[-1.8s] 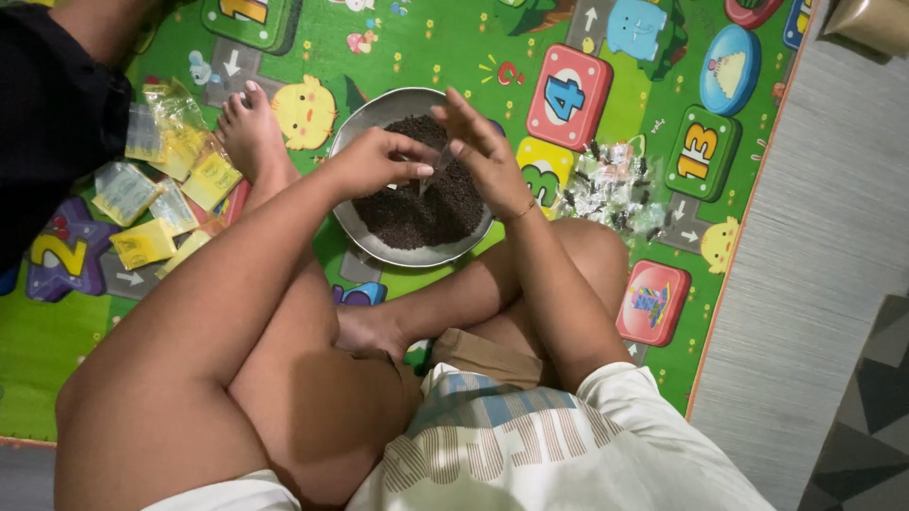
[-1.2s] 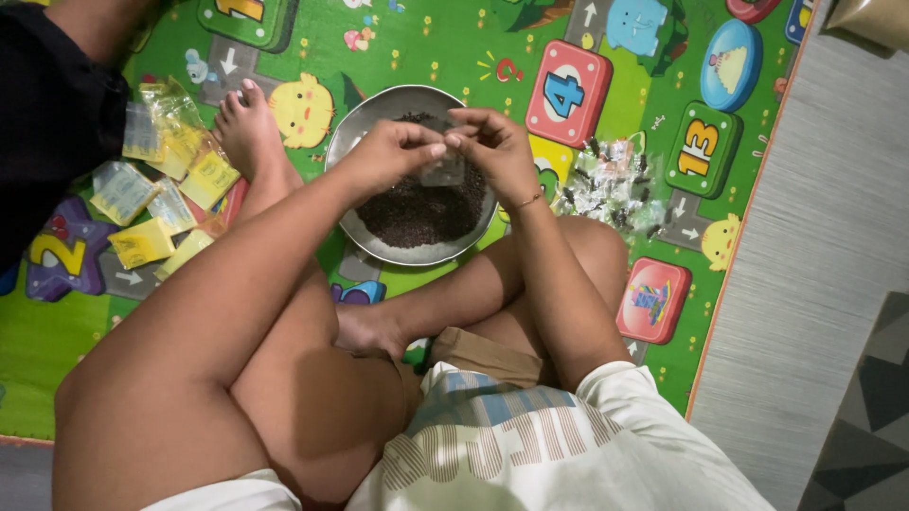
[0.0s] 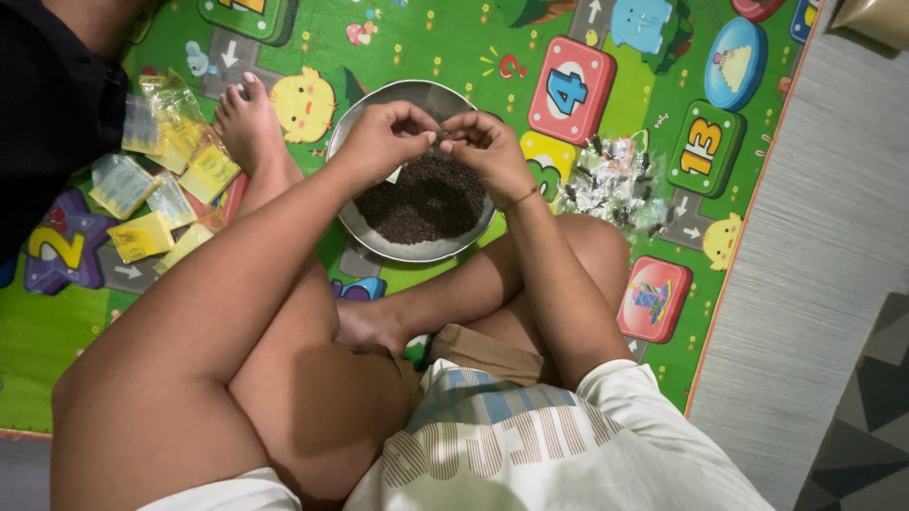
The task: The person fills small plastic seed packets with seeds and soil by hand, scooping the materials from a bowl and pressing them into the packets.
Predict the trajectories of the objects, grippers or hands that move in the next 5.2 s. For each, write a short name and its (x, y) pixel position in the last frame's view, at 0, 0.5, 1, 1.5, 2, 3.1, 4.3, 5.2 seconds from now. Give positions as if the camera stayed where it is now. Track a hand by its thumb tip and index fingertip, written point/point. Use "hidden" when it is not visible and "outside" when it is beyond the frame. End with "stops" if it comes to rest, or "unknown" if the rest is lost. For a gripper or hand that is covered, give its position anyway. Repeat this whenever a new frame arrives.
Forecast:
small clear plastic packet: (436, 150) (434, 151) (433, 150) (431, 152) (427, 155) (415, 161) (428, 159) (433, 159)
left hand: (434, 139)/(436, 123) (432, 140)/(435, 129) (435, 144)/(438, 132) (432, 146)/(434, 135) (424, 148)/(428, 138) (403, 165)/(405, 156) (425, 141)/(431, 134) (433, 157)/(435, 141)
right hand: (436, 145)/(442, 121) (437, 144)/(443, 136) (436, 141)/(440, 133) (433, 142)/(437, 133) (425, 141)/(429, 134) (422, 150)/(424, 136) (436, 139)/(435, 127) (436, 148)/(440, 131)

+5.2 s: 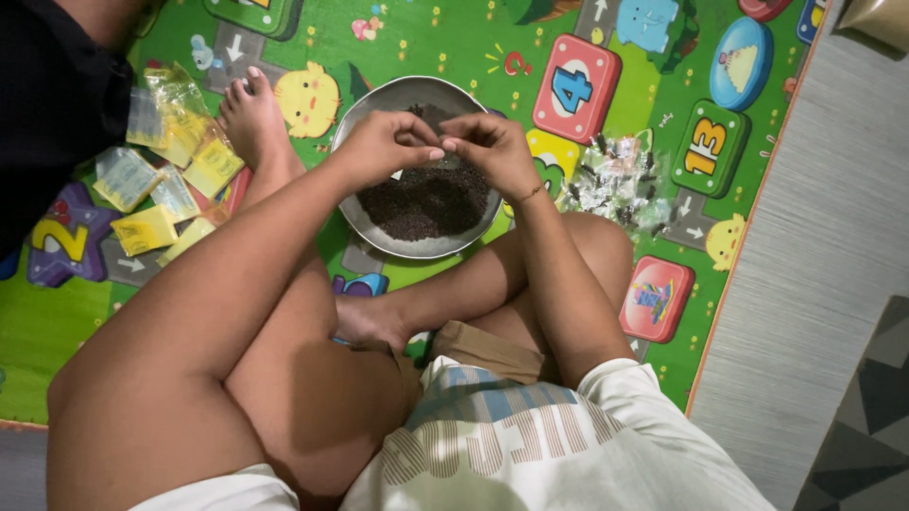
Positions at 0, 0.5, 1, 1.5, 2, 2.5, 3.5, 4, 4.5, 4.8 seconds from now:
small clear plastic packet: (438, 158) (436, 157) (437, 159) (442, 156) (438, 158) (445, 152) stops
left hand: (438, 156)/(440, 140) (436, 150)/(438, 138) (436, 149)/(439, 138) (441, 143)/(444, 134) (433, 146)/(438, 131) (433, 110)/(439, 125) (440, 128)/(440, 122) stops
right hand: (440, 147)/(445, 129) (435, 156)/(438, 133) (437, 157)/(441, 139) (446, 147)/(449, 134) (446, 151)/(447, 139) (457, 145)/(451, 136) (446, 129)/(450, 122) (456, 124)/(458, 121) (461, 123)/(460, 126) (453, 131)/(451, 107)

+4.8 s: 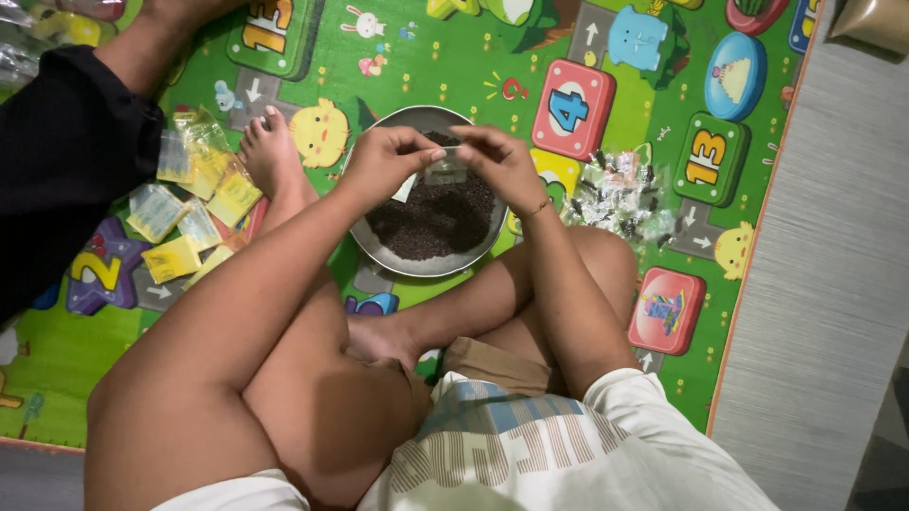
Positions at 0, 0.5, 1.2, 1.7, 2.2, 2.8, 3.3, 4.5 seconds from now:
small clear plastic packet: (446, 166) (442, 163) (440, 170) (428, 160) (438, 174) (446, 171) (452, 184) (458, 199)
left hand: (441, 156)/(443, 149) (437, 156)/(441, 149) (435, 164)/(429, 166) (421, 155)/(412, 155) (430, 173)/(426, 171) (437, 171)/(431, 168) (447, 179)/(447, 171) (451, 184)/(443, 180)
right hand: (451, 153)/(449, 131) (447, 158)/(448, 147) (449, 162)/(452, 155) (487, 145)/(489, 136) (440, 168)/(444, 162) (456, 160)/(460, 155) (457, 180)/(454, 173) (469, 185)/(468, 180)

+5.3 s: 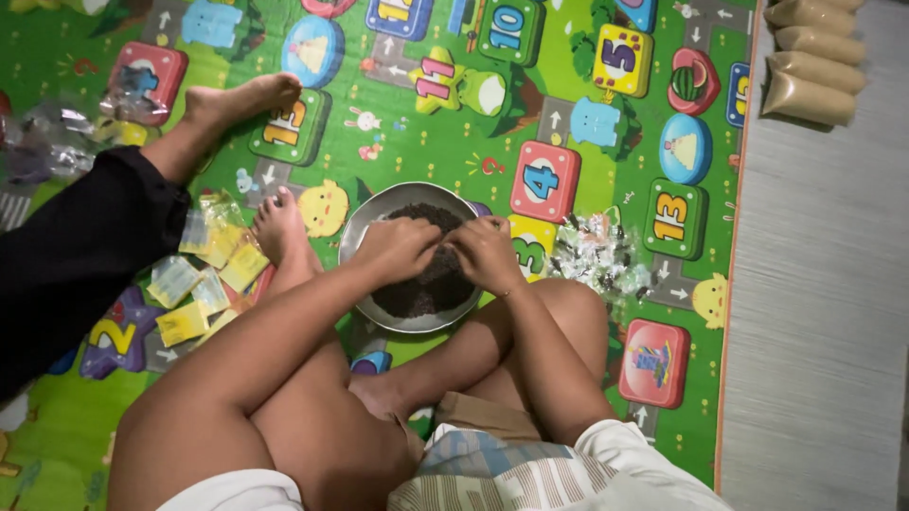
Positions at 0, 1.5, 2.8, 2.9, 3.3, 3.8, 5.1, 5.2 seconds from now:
small clear plastic packet: (443, 251) (444, 250) (393, 212) (377, 208) (375, 229) (368, 239) (429, 224) (426, 223)
left hand: (437, 250)/(434, 241) (429, 242)/(424, 241) (382, 219)/(380, 209) (374, 209)/(365, 205) (372, 231)/(363, 228) (360, 229)/(363, 230) (435, 203)/(439, 200) (430, 201)/(431, 195)
right hand: (448, 247)/(447, 241) (457, 242)/(464, 235) (476, 218)/(473, 211) (501, 207)/(496, 200) (566, 229)/(559, 221) (551, 238)/(547, 219) (438, 220)/(443, 218) (436, 219)/(439, 215)

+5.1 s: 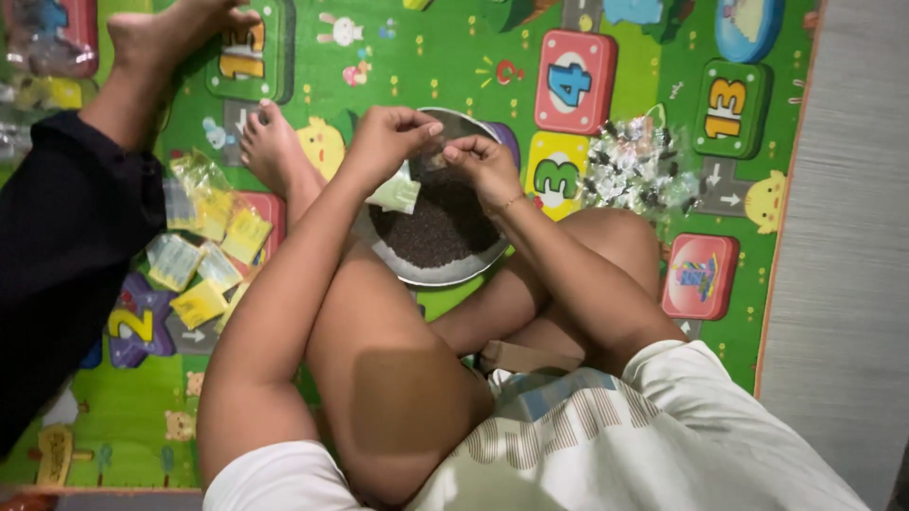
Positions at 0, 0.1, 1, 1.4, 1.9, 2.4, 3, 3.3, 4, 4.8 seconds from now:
small clear plastic packet: (435, 155) (431, 154) (437, 160) (440, 175) (438, 180) (443, 178) (441, 182) (441, 183) (442, 148) (440, 176)
left hand: (439, 129)/(442, 125) (432, 127)/(432, 119) (435, 153)/(433, 143) (447, 170)/(444, 162) (442, 204)/(444, 177) (442, 195)/(446, 174) (439, 169)/(445, 174) (447, 190)/(450, 176) (431, 159)/(431, 142) (428, 191)/(434, 163)
right hand: (444, 148)/(448, 143) (442, 147)/(444, 141) (444, 161)/(439, 149) (434, 187)/(441, 184) (442, 191)/(432, 185) (446, 202)/(436, 193) (448, 196)/(438, 191) (446, 199)/(436, 192) (460, 160)/(457, 137) (468, 188)/(474, 189)

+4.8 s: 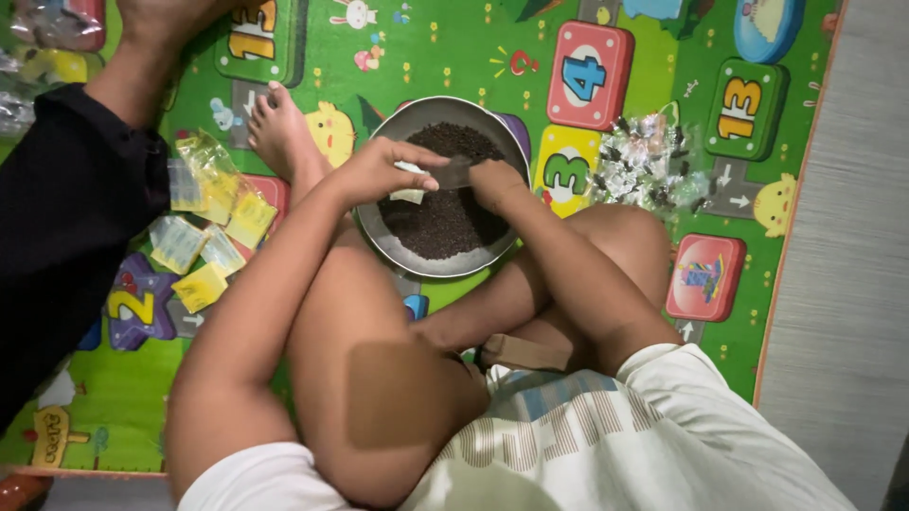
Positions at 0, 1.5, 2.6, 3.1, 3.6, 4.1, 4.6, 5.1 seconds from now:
small clear plastic packet: (450, 173) (459, 219) (457, 226) (459, 230) (453, 237) (462, 232) (466, 236) (466, 239)
left hand: (440, 188)/(447, 160) (464, 236)/(450, 216) (459, 241)/(450, 218) (461, 243)/(453, 223) (452, 253)/(443, 231) (463, 248)/(453, 225) stops
right hand: (477, 186)/(482, 187) (472, 207)/(469, 198) (465, 217)/(462, 210) (461, 222)/(459, 213) (451, 223)/(448, 214) (460, 217)/(459, 207) stops

